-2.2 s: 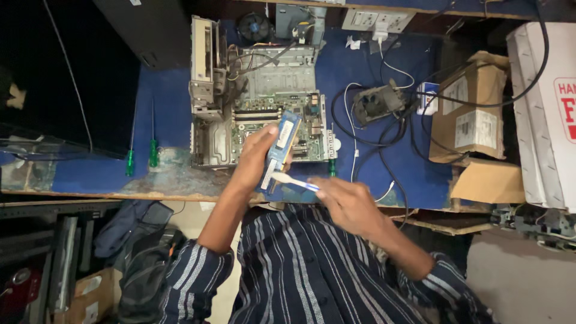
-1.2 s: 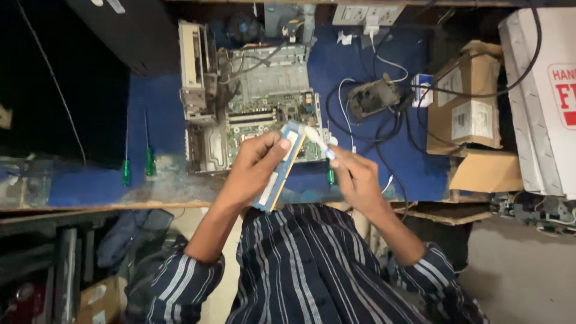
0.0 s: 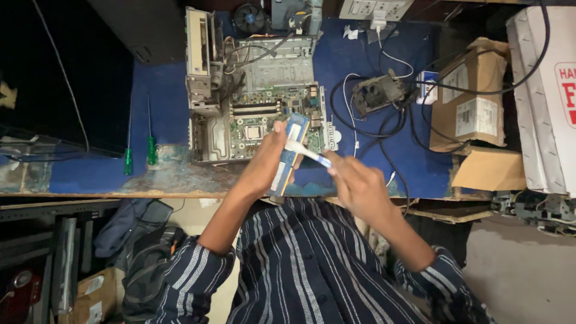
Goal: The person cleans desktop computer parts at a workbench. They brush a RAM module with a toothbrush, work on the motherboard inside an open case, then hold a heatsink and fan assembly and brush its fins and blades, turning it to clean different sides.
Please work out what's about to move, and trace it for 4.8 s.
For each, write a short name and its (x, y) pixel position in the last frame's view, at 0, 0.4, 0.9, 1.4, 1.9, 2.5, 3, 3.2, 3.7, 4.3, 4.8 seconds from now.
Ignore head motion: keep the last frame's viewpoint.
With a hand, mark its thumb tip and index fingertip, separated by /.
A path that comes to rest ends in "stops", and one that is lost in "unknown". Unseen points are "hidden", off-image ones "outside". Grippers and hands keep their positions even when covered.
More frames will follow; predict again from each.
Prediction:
blue RAM module: (290, 155) (280, 155) (269, 190) (250, 185) (240, 173) (244, 146) (246, 108) (244, 100) stops
white and blue toothbrush: (320, 159) (307, 178) (319, 168) (382, 147) stops
left hand: (276, 121)/(300, 143) (266, 131)/(291, 141) (258, 162)/(280, 182) (240, 165)/(262, 170) (231, 152)/(247, 161) (230, 133)/(238, 137) (227, 122)/(223, 100) (227, 121)/(223, 97) (226, 123)/(222, 102) stops
right hand: (335, 174)/(322, 161) (324, 181)/(320, 179) (325, 179)/(322, 165) (377, 158)/(388, 138) (254, 187)/(255, 180) (262, 157)/(263, 153) (271, 108)/(270, 103) (265, 102)/(263, 97) (262, 97)/(255, 95) stops

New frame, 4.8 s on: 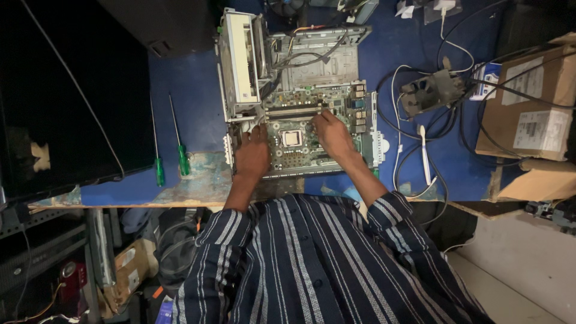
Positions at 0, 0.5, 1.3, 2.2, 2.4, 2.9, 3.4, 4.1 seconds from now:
blue RAM module: (292, 117) (292, 117) (297, 112) (302, 111) stops
left hand: (265, 143)/(263, 116) (266, 143)/(262, 114) (295, 120)/(299, 106) (298, 116)/(301, 108) (299, 116)/(301, 108) (300, 118)/(300, 115) (294, 114)/(296, 108) (294, 112)/(296, 106)
right hand: (313, 120)/(308, 116) (312, 120)/(308, 115) (310, 124)/(303, 111) (324, 116)/(315, 100) (325, 115)/(315, 99) (313, 122)/(305, 104) (308, 126)/(303, 107) (309, 113)/(303, 106)

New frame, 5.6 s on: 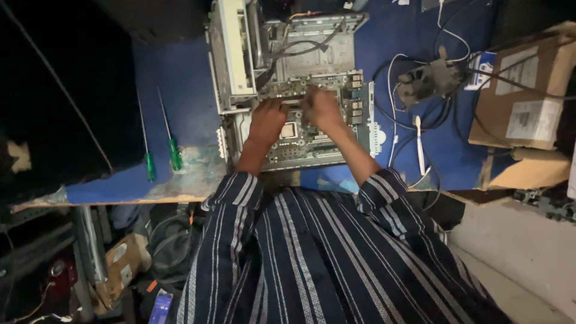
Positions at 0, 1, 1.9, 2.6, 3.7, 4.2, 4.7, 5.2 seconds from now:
left hand: (289, 103)/(292, 98) (256, 109)/(255, 86) (270, 87)/(265, 97) (272, 88)/(270, 99) (241, 142)/(207, 122) (242, 141)/(225, 124) (233, 140)/(225, 128) (229, 149)/(218, 130)
right hand: (284, 92)/(290, 94) (250, 105)/(266, 99) (256, 104)/(263, 105) (294, 89)/(301, 98) (361, 120)/(390, 100) (363, 126)/(376, 112) (362, 129)/(376, 114) (356, 131)/(375, 116)

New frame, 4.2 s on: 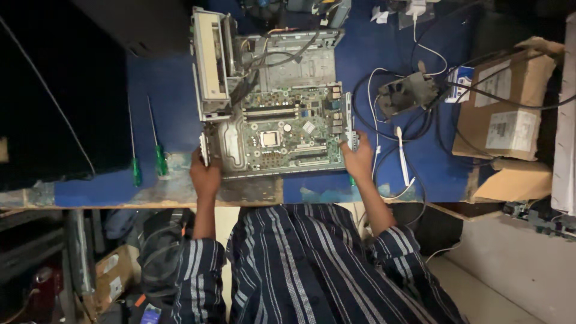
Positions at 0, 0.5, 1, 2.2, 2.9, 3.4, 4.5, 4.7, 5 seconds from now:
left hand: (218, 144)/(202, 128) (208, 143)/(202, 131) (203, 150)/(193, 132) stops
right hand: (336, 132)/(349, 119) (335, 135)/(349, 121) (328, 136)/(347, 122) (331, 150)/(349, 138) stops

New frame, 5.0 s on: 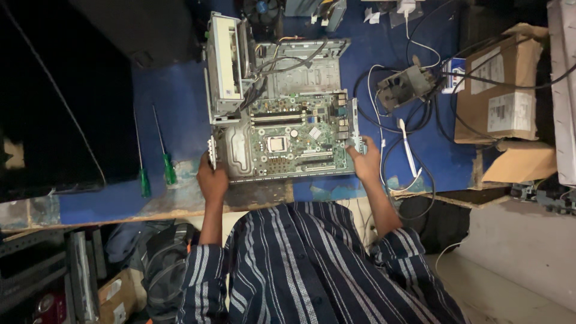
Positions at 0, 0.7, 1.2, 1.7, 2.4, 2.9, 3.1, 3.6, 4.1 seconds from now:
round heatsink and fan assembly: (262, 9) (262, 9) (262, 9) (262, 9) (262, 9) (257, 11) (258, 13) (267, 7) (352, 10)
right hand: (343, 139)/(358, 130) (350, 55)/(369, 41) outside (324, 6)/outside (311, 20)/(310, 9) (245, 19)/outside (241, 25)/outside (249, 9)/outside (376, 3)/outside

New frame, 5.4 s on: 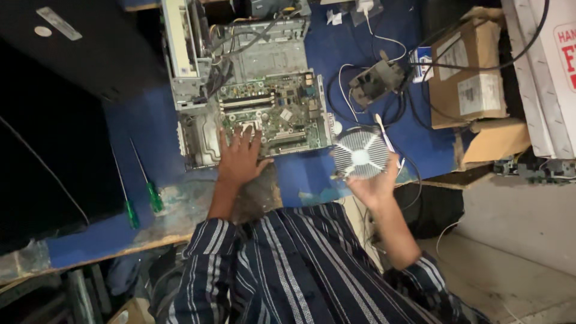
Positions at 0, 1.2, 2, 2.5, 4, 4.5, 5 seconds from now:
white and blue toothbrush: (388, 140) (389, 138) (302, 189) (270, 225) (278, 177) (293, 180) (302, 179)
round heatsink and fan assembly: (360, 156) (255, 178) (257, 142) (246, 121) (240, 130) (228, 137) (242, 146)
left hand: (273, 159)/(259, 128) (205, 166)/(258, 141) (202, 142)/(244, 101) (191, 126)/(232, 117) (169, 144)/(209, 92) (156, 150)/(201, 96) (176, 153)/(220, 105)
right hand: (387, 147)/(355, 136) (382, 134)/(386, 133) (290, 186)/(285, 164) (280, 205)/(268, 198) (293, 194)/(285, 169) (314, 197)/(294, 173) (317, 191)/(304, 170)

